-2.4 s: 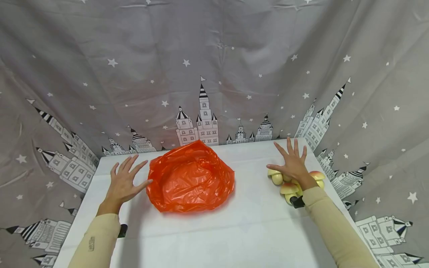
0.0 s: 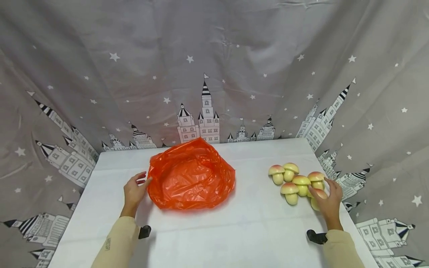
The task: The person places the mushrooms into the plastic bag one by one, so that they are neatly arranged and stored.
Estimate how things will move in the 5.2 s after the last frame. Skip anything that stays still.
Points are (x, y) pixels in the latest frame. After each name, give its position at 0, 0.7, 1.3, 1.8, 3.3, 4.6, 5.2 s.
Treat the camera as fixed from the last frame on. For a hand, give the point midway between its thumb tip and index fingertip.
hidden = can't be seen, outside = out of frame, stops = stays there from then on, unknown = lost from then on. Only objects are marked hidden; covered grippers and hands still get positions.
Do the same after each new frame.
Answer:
yellow toy mushroom with reddish cap: (318, 199) (317, 197) (318, 198) (318, 198) (317, 191) (291, 179) (279, 174)
right hand: (308, 183) (306, 191) (310, 192) (310, 193) (308, 186) (284, 174) (271, 169)

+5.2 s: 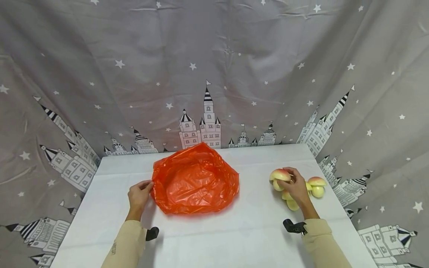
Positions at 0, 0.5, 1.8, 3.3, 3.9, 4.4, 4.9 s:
yellow toy mushroom with reddish cap: (280, 179) (268, 174) (243, 167) (209, 167) (197, 169) (190, 170) (185, 173)
right hand: (272, 174) (259, 170) (235, 163) (199, 162) (189, 164) (182, 166) (178, 168)

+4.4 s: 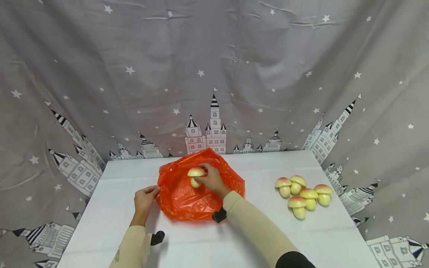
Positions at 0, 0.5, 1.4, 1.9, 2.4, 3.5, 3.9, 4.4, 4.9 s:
yellow toy mushroom with reddish cap: (196, 176) (191, 178) stops
right hand: (188, 171) (183, 173) (182, 173) (181, 175) (181, 173) (195, 174) (210, 175) (228, 176) (246, 177)

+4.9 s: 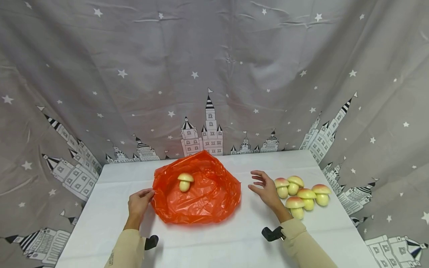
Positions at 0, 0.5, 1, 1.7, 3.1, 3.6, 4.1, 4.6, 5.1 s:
yellow toy mushroom with reddish cap: (321, 194) (321, 194) (321, 194) (321, 194) (321, 192) (323, 192) (324, 190) (325, 186) (319, 183)
right hand: (242, 178) (262, 178) (280, 178) (297, 179) (311, 188) (314, 188) (317, 185) (318, 182) (312, 178)

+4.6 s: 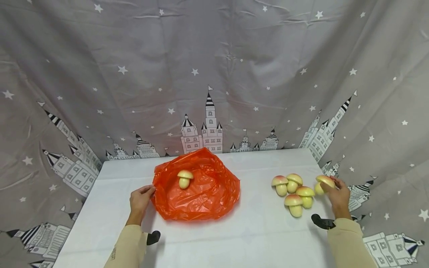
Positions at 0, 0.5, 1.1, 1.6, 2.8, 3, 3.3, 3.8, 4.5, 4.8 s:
yellow toy mushroom with reddish cap: (324, 184) (318, 181) (307, 175) (294, 170) (265, 167) (261, 167) (256, 168) (248, 170) (240, 170) (235, 169)
right hand: (316, 180) (311, 176) (300, 170) (287, 165) (257, 163) (254, 164) (248, 165) (240, 167) (231, 166) (226, 164)

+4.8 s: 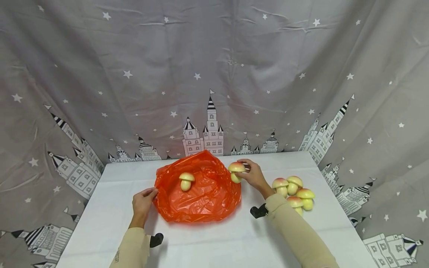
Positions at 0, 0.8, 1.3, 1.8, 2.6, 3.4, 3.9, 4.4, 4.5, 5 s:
yellow toy mushroom with reddish cap: (236, 170) (225, 170) (216, 173) (206, 176) (201, 178) (200, 180) (199, 180) (196, 180) stops
right hand: (228, 166) (216, 166) (208, 169) (198, 171) (194, 173) (194, 175) (193, 175) (190, 176) stops

